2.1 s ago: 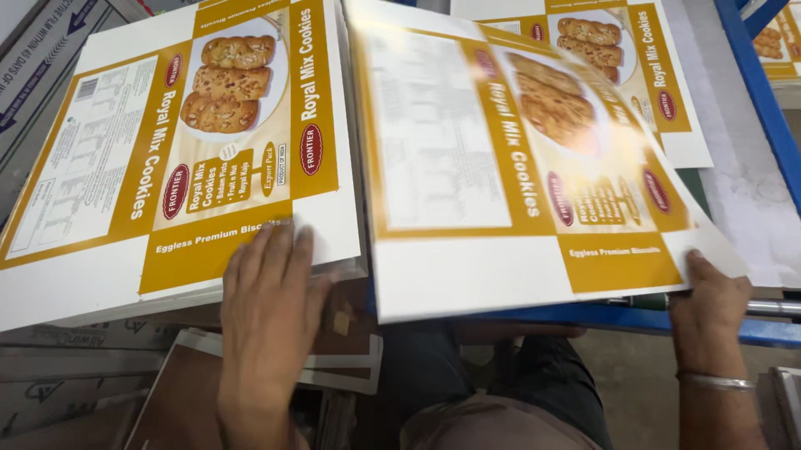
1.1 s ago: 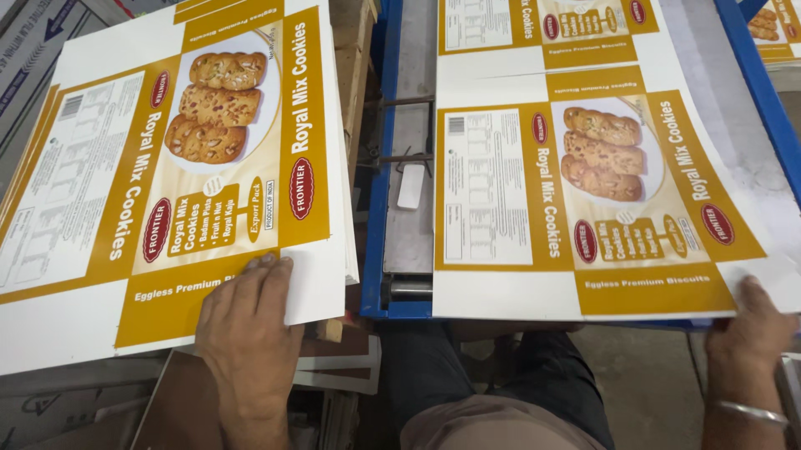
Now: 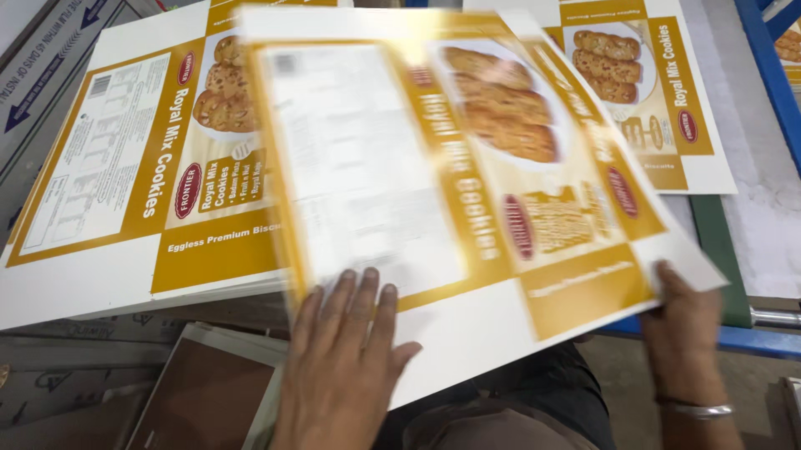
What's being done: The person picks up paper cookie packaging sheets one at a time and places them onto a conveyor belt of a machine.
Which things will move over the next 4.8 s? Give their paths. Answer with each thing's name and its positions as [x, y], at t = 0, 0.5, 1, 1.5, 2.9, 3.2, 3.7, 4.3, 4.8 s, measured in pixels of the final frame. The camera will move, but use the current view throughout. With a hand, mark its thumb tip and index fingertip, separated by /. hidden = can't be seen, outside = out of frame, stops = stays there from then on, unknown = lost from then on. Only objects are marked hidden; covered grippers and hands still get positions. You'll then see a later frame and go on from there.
yellow and white cookie packaging sheet: [463, 181] [593, 200] [599, 206] [566, 17] [566, 17] [566, 17] [566, 17] hidden hidden
yellow and white cookie packaging sheet: [185, 144] [180, 148] [185, 151] [177, 155] [592, 225] [581, 214] [575, 158] [558, 50] [558, 50]
yellow and white cookie packaging sheet: hidden hidden hidden hidden [179, 142] [171, 143] [162, 140] [373, 140] [601, 183]
left hand: [419, 344]/[387, 286] [314, 256]/[310, 237] [308, 278]/[306, 242] [247, 275]/[249, 239] [305, 264]/[304, 234] [328, 266]/[301, 235] [311, 255]/[301, 223] [552, 352]/[534, 283] [332, 234]/[309, 199]
right hand: [663, 260]/[665, 235] [767, 336]/[754, 323] [776, 336]/[770, 324] [636, 300]/[619, 293] [761, 350]/[753, 335] [763, 349]/[755, 334] [675, 271]/[665, 261] [571, 272]/[552, 248] [731, 293]/[721, 278]

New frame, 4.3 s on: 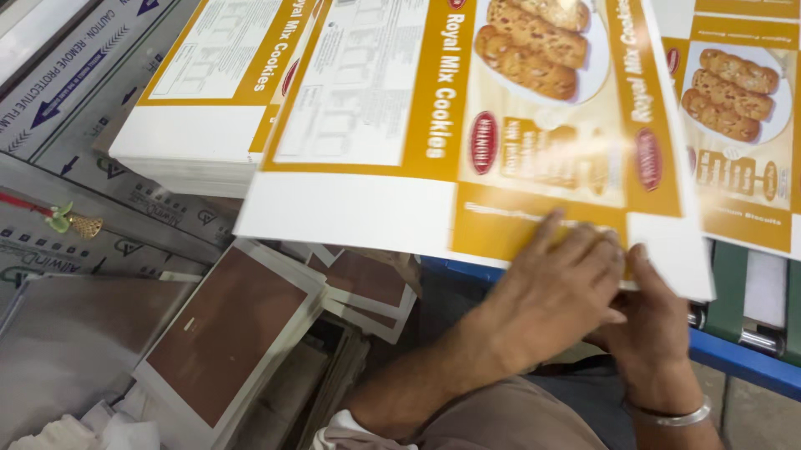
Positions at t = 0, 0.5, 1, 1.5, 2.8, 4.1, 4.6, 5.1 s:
yellow and white cookie packaging sheet: [476, 81] [688, 188] [652, 258] [661, 174] [744, 34] [744, 34] hidden hidden
yellow and white cookie packaging sheet: [269, 50] [269, 50] [302, 29] [308, 5] [474, 38] [688, 141] outside outside
yellow and white cookie packaging sheet: hidden hidden hidden hidden [266, 2] [299, 19] [341, 35] [585, 144]
left hand: [615, 320]/[615, 250] [424, 157]/[410, 118] [393, 177]/[393, 139] [393, 179]/[395, 139] [544, 251]/[533, 180] [359, 187]/[361, 163] [410, 203]/[420, 148] [439, 266]/[428, 201]
right hand: [644, 258]/[628, 233] outside/[796, 315] [790, 413]/[787, 406] outside/[800, 295] [588, 287]/[566, 240] [769, 288]/[767, 282] [613, 270]/[592, 242] [747, 261]/[759, 245]

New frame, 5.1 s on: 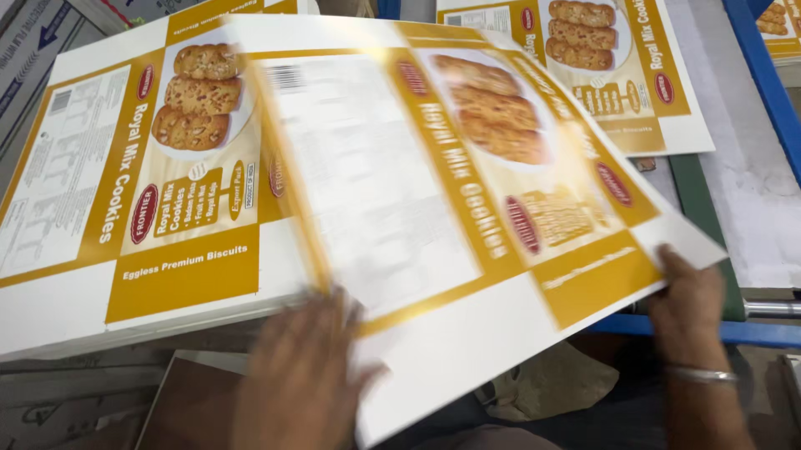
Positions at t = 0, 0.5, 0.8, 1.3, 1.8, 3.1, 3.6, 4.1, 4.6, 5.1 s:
yellow and white cookie packaging sheet: [482, 200] [582, 211] [581, 206] outside outside outside outside hidden hidden hidden
yellow and white cookie packaging sheet: [148, 162] [140, 153] [146, 153] [149, 166] [286, 174] [580, 188] outside stops
yellow and white cookie packaging sheet: hidden hidden hidden hidden [75, 170] [164, 143] [154, 153] [347, 135] [562, 153] [582, 217]
yellow and white cookie packaging sheet: hidden hidden hidden hidden hidden hidden hidden [131, 158] [145, 146] [151, 137]
left hand: [381, 365]/[350, 301] [275, 284]/[267, 252] [273, 291]/[267, 258] [276, 319]/[269, 266] [441, 308]/[436, 263] [286, 288]/[280, 253] [228, 283]/[227, 242] [515, 356]/[496, 288] [290, 275]/[284, 234] [294, 281]/[281, 240]
right hand: [664, 244]/[669, 225] [765, 338]/[748, 321] [761, 326]/[766, 309] [638, 291]/[620, 280] [532, 309]/[505, 273] [756, 306]/[769, 293] [626, 288]/[607, 279] [528, 279]/[515, 253] [719, 249]/[751, 226] [746, 360]/[749, 355]

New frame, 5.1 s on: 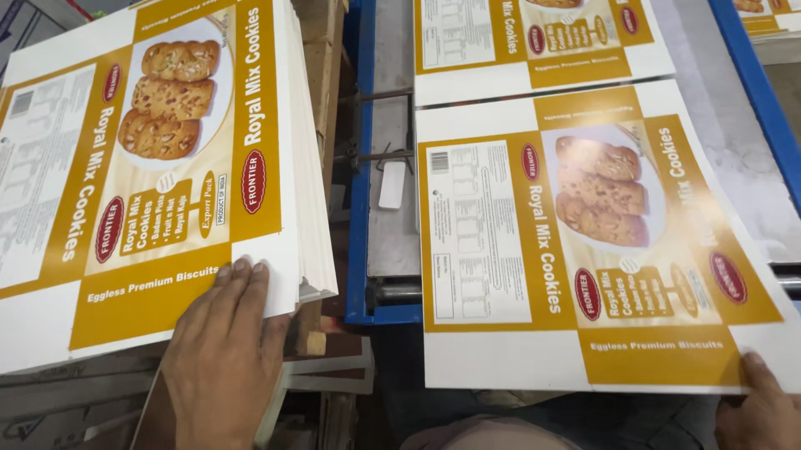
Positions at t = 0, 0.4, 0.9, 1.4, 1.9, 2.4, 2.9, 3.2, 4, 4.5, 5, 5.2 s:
yellow and white cookie packaging sheet: [569, 231] [561, 186] [522, 18] [522, 18] [522, 18] [522, 18] [522, 18] [522, 18] hidden hidden hidden hidden
yellow and white cookie packaging sheet: [115, 172] [125, 180] [140, 173] [411, 186] [573, 188] [567, 216] [556, 164] [519, 19] stops
yellow and white cookie packaging sheet: hidden hidden hidden [130, 174] [129, 173] [129, 180] [128, 181] [135, 182] [528, 164] [571, 232] [563, 176] [525, 10]
yellow and white cookie packaging sheet: hidden hidden hidden hidden hidden hidden hidden hidden [111, 174] [123, 160] [132, 164] [128, 172]
left hand: [276, 310]/[260, 270] [284, 310]/[267, 273] [228, 295]/[218, 253] [396, 349]/[364, 293] [276, 297]/[274, 262] [267, 306]/[267, 267] [269, 318]/[266, 269] [208, 303]/[198, 260] [281, 288]/[255, 247] [261, 287]/[255, 255] [274, 301]/[264, 263] [269, 314]/[260, 266]
right hand: [738, 363]/[740, 357] [708, 276]/[718, 269] [602, 290]/[582, 273] [612, 252]/[611, 229] [746, 297]/[746, 291] [746, 332]/[751, 319] [674, 280]/[659, 278] [621, 288]/[602, 273] [699, 245]/[715, 220] [773, 360]/[757, 343] [722, 264]/[732, 250] [677, 274]/[661, 267]

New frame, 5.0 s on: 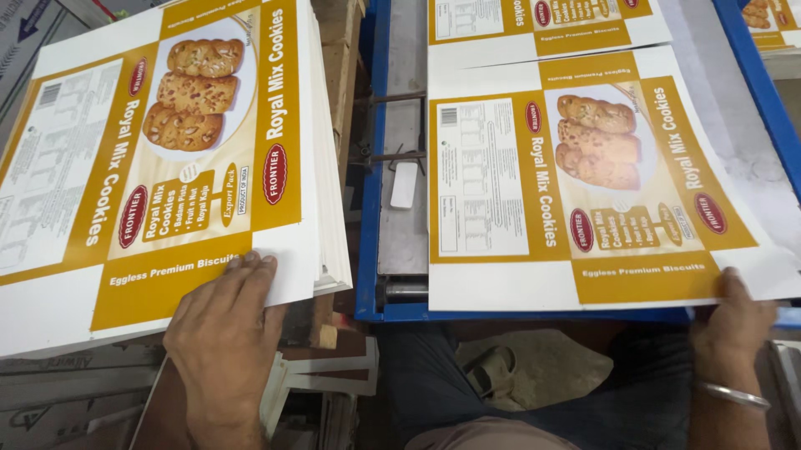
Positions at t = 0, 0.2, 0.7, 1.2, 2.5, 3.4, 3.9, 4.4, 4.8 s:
yellow and white cookie packaging sheet: [567, 181] [530, 15] [530, 15] [530, 15] [530, 15] hidden hidden hidden hidden
yellow and white cookie packaging sheet: [138, 165] [134, 173] [253, 176] [504, 169] [561, 158] [523, 17] stops
yellow and white cookie packaging sheet: hidden hidden [44, 187] [44, 187] [134, 167] [441, 176] [563, 185] [562, 188] [548, 126]
left hand: [276, 302]/[267, 264] [271, 314]/[263, 267] [431, 308]/[426, 260] [313, 292]/[289, 244] [284, 308]/[276, 258] [377, 324]/[343, 270] [277, 283]/[273, 246] [278, 290]/[275, 250] [283, 305]/[273, 257]
right hand: [728, 271]/[738, 256] [682, 279]/[665, 272] [543, 316]/[513, 277] [678, 236]/[694, 213] [680, 274]/[668, 268] [646, 242]/[651, 216] [762, 310]/[736, 296] [752, 295]/[748, 283] [687, 274]/[675, 268]

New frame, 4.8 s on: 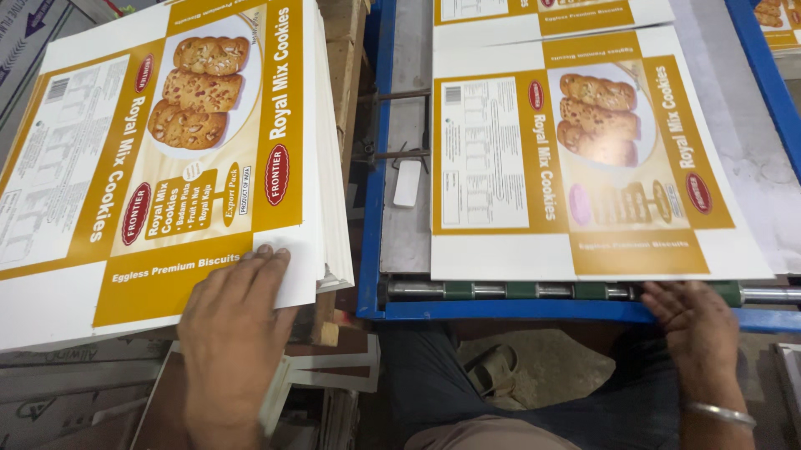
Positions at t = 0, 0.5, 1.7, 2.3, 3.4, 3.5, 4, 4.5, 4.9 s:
yellow and white cookie packaging sheet: [144, 162] [238, 172] [574, 216] [528, 17] [528, 17] [528, 17] [528, 17] [528, 17] hidden
yellow and white cookie packaging sheet: hidden [55, 177] [139, 153] [141, 153] [547, 149] [571, 166] [574, 215] [569, 159] [563, 120]
yellow and white cookie packaging sheet: hidden hidden hidden hidden [138, 156] [138, 156] [139, 146] [146, 148] [168, 158]
left hand: [287, 306]/[279, 257] [403, 301]/[400, 254] [277, 278]/[277, 250] [287, 298]/[282, 255] [292, 275]/[283, 238] [285, 270]/[282, 238] [277, 278]/[267, 234] [285, 286]/[277, 246] [266, 264]/[257, 227]
right hand: [694, 283]/[682, 277] [556, 308]/[529, 274] [774, 348]/[756, 337] [687, 269]/[674, 263] [717, 241]/[737, 226] [747, 254]/[754, 242] [772, 340]/[753, 327] [694, 265]/[688, 255] [594, 277]/[574, 260]

